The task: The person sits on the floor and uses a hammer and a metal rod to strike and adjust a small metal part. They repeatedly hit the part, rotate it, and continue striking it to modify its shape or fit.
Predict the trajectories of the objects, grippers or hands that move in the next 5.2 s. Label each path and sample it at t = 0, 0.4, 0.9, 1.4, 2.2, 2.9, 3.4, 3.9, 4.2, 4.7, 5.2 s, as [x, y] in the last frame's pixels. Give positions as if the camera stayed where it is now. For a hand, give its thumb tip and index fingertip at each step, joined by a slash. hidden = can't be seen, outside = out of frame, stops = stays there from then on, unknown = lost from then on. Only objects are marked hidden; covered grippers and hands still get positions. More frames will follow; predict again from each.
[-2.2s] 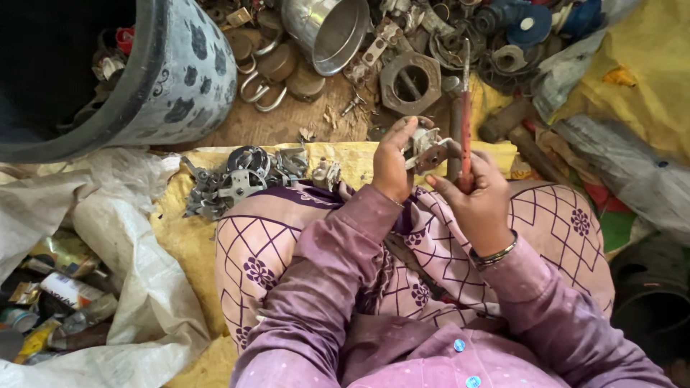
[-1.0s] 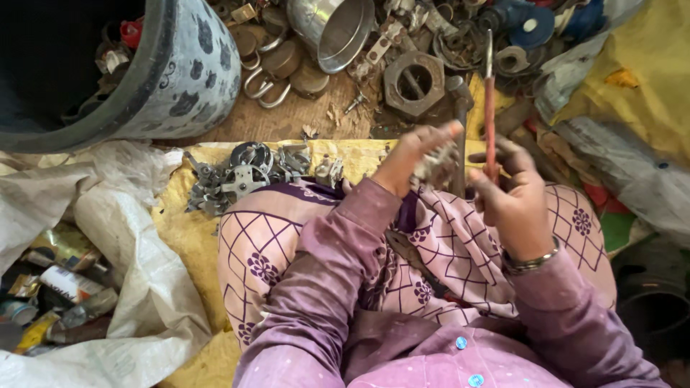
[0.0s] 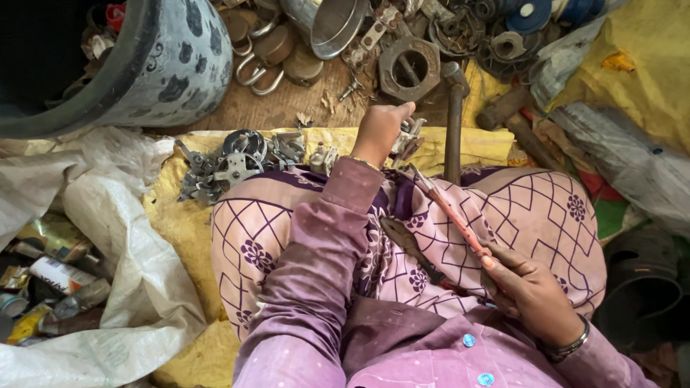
small grey metal valve part: [405, 141] [405, 148] [406, 150] [406, 142] [403, 139] [420, 135] [416, 135] [409, 131] [408, 132] [410, 140] [413, 139]
red-handled screwdriver: [455, 219] [450, 220] [451, 217] [449, 210] [450, 204] [478, 209] [476, 203] [471, 193] [469, 190] [467, 193] [473, 188]
left hand: [411, 105]/[411, 124] [411, 110]/[409, 130] [411, 119]/[413, 132] [405, 117]/[410, 128] [398, 113]/[406, 122] [421, 105]/[432, 115] [413, 107]/[426, 115] [401, 104]/[418, 107] [401, 105]/[418, 107] [405, 113]/[420, 117] [406, 115]/[420, 118]
right hand: [490, 264]/[471, 253] [484, 263]/[466, 252] [485, 256]/[469, 247] [483, 251]/[470, 235] [479, 245]/[477, 217] [521, 242]/[495, 226] [514, 234]/[494, 215] [510, 232]/[498, 207] [510, 233]/[496, 202] [506, 242]/[487, 200] [533, 236]/[500, 192]

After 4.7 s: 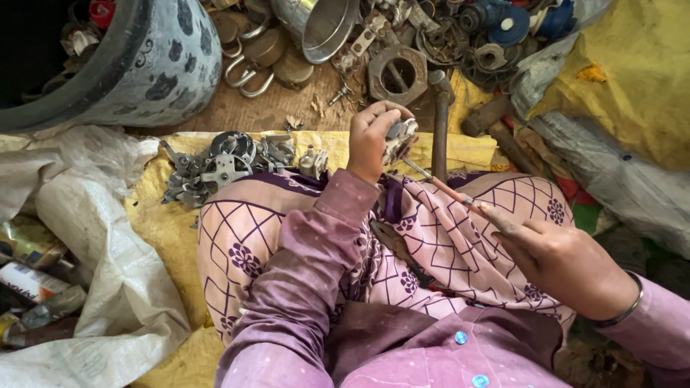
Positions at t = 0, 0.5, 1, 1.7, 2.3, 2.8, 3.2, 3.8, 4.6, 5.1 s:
small grey metal valve part: [399, 140] [402, 139] [387, 127] [398, 144] [402, 153] [405, 160] [405, 172] [398, 174] [419, 146] [474, 146]
red-handled screwdriver: [458, 196] [461, 192] [459, 183] [462, 219] [468, 223] [470, 226] [467, 223] [460, 211] [408, 189] [400, 179]
left hand: [394, 112]/[409, 116] [394, 114]/[409, 118] [368, 100]/[399, 99] [389, 114]/[413, 117] [396, 124]/[413, 128] [403, 131]/[417, 137] [401, 145]/[413, 152] [395, 148]/[408, 155] [404, 118]/[420, 114] [472, 119]/[480, 112]
right hand: [499, 247]/[480, 204] [527, 240]/[492, 195] [510, 238]/[495, 192] [499, 276]/[476, 246] [498, 279]/[474, 258] [501, 280]/[476, 261] [496, 280]/[472, 257] [485, 284]/[470, 248] [426, 184]/[430, 163] [491, 140]/[455, 153]

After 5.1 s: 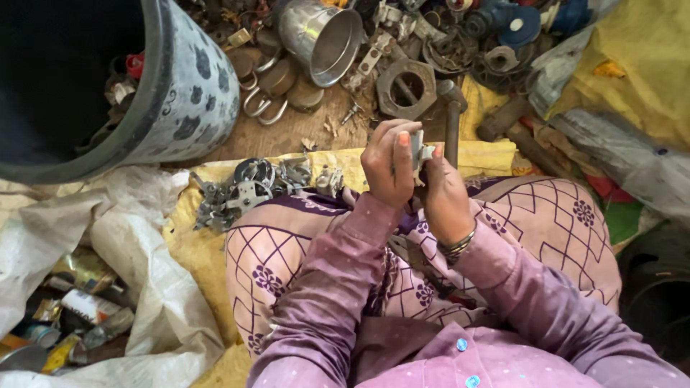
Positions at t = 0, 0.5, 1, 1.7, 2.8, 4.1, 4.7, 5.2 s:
small grey metal valve part: [420, 155] [416, 157] [441, 143] [564, 294] [532, 276] [411, 80] [405, 89] [406, 91]
red-handled screwdriver: [408, 188] [404, 179] [401, 171] stops
ball-peen hammer with wooden handle: [452, 131] [452, 131] [452, 131] [452, 131] [452, 131] [452, 128] [464, 127] [468, 121]
left hand: [402, 133]/[415, 126] [393, 131]/[413, 134] [457, 152]/[428, 110] [576, 327]/[566, 274] [543, 305]/[537, 255] [430, 84]/[403, 65] [412, 84]/[407, 69] [416, 99]/[395, 74]
right hand: [441, 148]/[413, 161] [434, 159]/[416, 176] [469, 142]/[459, 142] [605, 302]/[585, 278] [553, 263]/[540, 259] [464, 102]/[461, 112] [471, 100]/[474, 112] [479, 98]/[476, 117]

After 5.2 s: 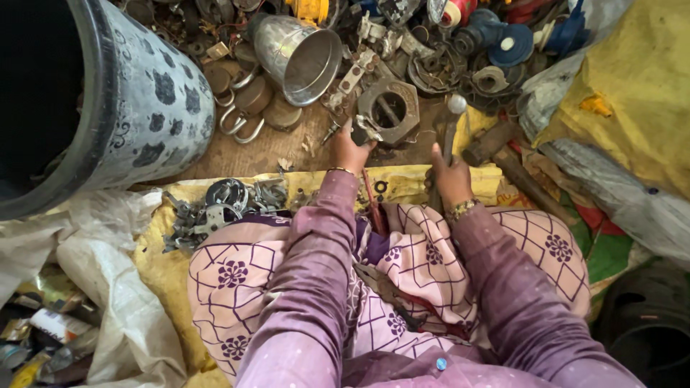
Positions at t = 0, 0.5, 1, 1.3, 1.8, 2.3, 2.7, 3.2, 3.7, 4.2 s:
small grey metal valve part: [364, 130] [359, 126] [355, 125] [357, 125] [355, 125] [352, 120] [353, 128] [352, 132] [331, 110] [324, 86]
ball-peen hammer with wooden handle: [446, 145] [392, 138] [384, 130] [395, 133] [396, 133] [391, 137] [424, 111] [405, 127] [454, 219] [426, 237]
left hand: [374, 139]/[353, 113] [368, 135]/[359, 126] [367, 133]/[357, 125] [363, 133]/[354, 119] [363, 133]/[354, 121] [364, 128]/[353, 118] [359, 136]/[348, 122] [352, 132]/[346, 125] [326, 113]/[319, 95] [320, 98]/[307, 72]
right hand: [433, 146]/[431, 163] [384, 155]/[393, 162] [376, 147]/[396, 148] [381, 146]/[394, 153] [382, 145]/[396, 157] [376, 147]/[389, 159] [390, 127]/[394, 141] [381, 136]/[389, 148] [425, 211]/[424, 183] [384, 155]/[377, 147]

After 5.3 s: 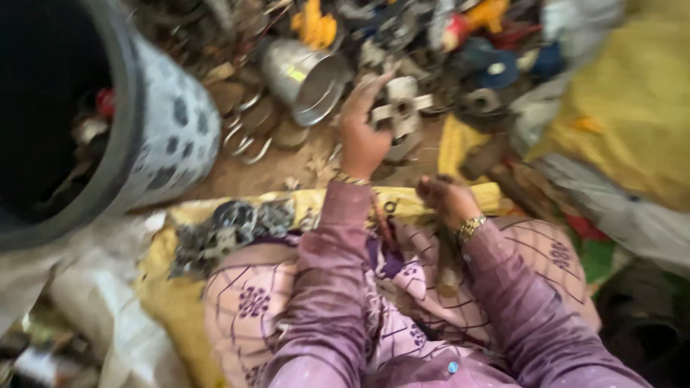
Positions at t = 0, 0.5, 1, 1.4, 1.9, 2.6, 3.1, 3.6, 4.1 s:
small grey metal valve part: [401, 108] [379, 112] [374, 101] [392, 132] [444, 352] [435, 387] [445, 371] [445, 353] [443, 352]
left hand: [390, 113]/[387, 77] [371, 126]/[365, 87] [368, 117]/[356, 81] [398, 146]/[378, 102] [448, 369]/[433, 342] [446, 387]/[422, 376] [450, 372]/[434, 356] [442, 361]/[442, 335] [453, 368]/[450, 336]
right hand: [426, 175]/[425, 178] [458, 161]/[448, 165] [540, 68]/[518, 72] [441, 209]/[431, 207] [481, 341]/[471, 321] outside [455, 382]/[463, 381] outside/[474, 319] [445, 382]/[466, 320]

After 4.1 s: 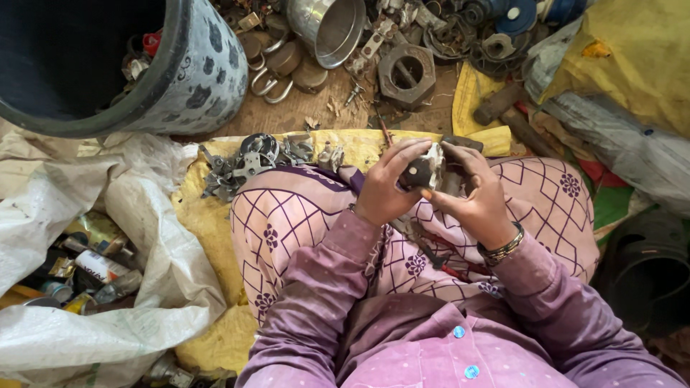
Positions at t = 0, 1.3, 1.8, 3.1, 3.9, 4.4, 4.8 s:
small grey metal valve part: [423, 168] [439, 160] [440, 161] [434, 167] [428, 171] [436, 163] [438, 162]
left hand: [432, 186]/[426, 143] [424, 173]/[421, 137] [421, 175]/[420, 145] [421, 169]/[425, 145] [416, 164]/[422, 151] stops
right hand: [424, 193]/[443, 143] [443, 187]/[455, 131] [444, 189]/[459, 139] [436, 188]/[444, 149] [420, 201]/[436, 143] [422, 185]/[451, 133] [420, 186]/[452, 129]

